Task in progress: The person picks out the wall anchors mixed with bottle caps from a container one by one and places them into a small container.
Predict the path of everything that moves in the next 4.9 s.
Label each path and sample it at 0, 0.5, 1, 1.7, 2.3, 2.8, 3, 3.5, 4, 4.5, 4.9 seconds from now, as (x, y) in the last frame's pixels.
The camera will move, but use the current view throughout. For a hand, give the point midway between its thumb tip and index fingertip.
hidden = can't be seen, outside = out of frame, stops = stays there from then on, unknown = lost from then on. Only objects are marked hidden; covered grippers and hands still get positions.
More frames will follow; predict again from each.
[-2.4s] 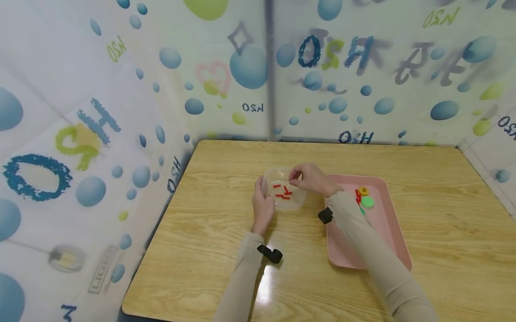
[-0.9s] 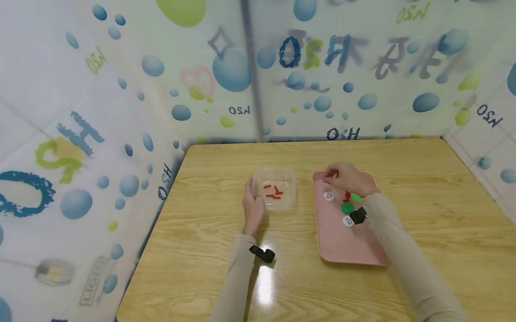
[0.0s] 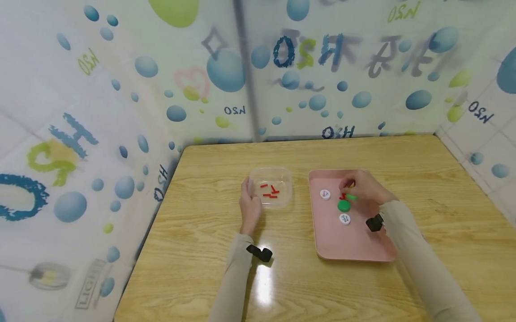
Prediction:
red wall anchor: (343, 194) (343, 193) (340, 194) (331, 184) (315, 181) (300, 176) (296, 176) (283, 177) (272, 186) (265, 189) (265, 189)
right hand: (337, 191) (339, 197) (338, 197) (330, 187) (314, 183) (298, 180) (294, 180) (280, 180) (269, 183) (286, 175) (304, 174)

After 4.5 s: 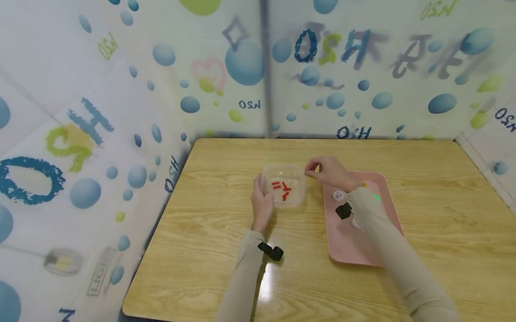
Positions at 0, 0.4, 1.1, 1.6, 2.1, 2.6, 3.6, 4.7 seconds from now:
red wall anchor: (359, 193) (359, 193) (359, 193) (359, 193) (361, 193) (359, 190) (352, 181) (332, 174)
right hand: (302, 174) (320, 174) (345, 183) (353, 188) (356, 192) (357, 194) (351, 185) (331, 177)

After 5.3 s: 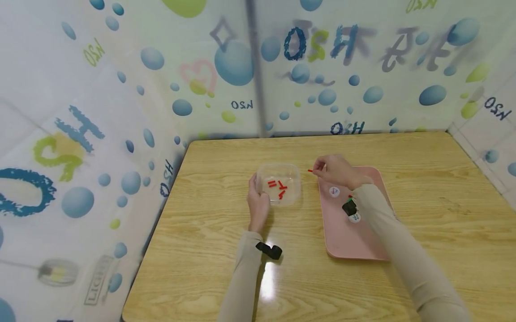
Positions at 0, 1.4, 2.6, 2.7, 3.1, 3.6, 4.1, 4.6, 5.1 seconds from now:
red wall anchor: (310, 170) (284, 174) (284, 190) stops
right hand: (310, 173) (284, 177) (315, 175) (319, 176) (333, 182) (346, 190) (349, 197) (348, 195) (346, 190)

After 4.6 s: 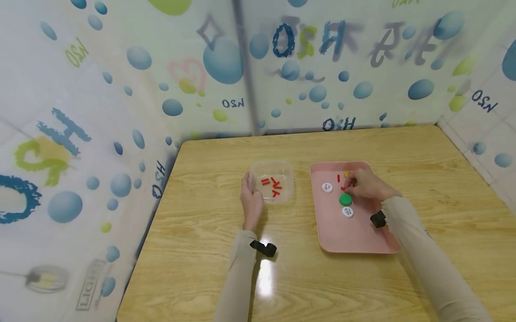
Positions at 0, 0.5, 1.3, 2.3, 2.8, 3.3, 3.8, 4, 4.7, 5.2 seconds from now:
red wall anchor: (343, 189) (341, 183) (328, 177) (298, 175) (284, 173) (287, 185) stops
right hand: (340, 191) (338, 186) (326, 180) (296, 176) (281, 175) (276, 175) (291, 171) (297, 172) (318, 169) (328, 173)

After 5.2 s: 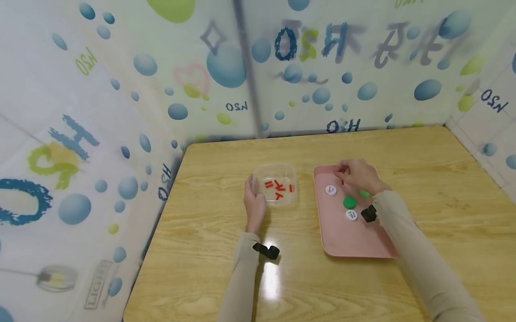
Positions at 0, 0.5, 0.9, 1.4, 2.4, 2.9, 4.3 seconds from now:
red wall anchor: (343, 182) (343, 181) (344, 181) (343, 182) (329, 170) (320, 168) (283, 187)
right hand: (331, 175) (337, 180) (340, 182) (341, 185) (328, 174) (318, 171) (279, 177)

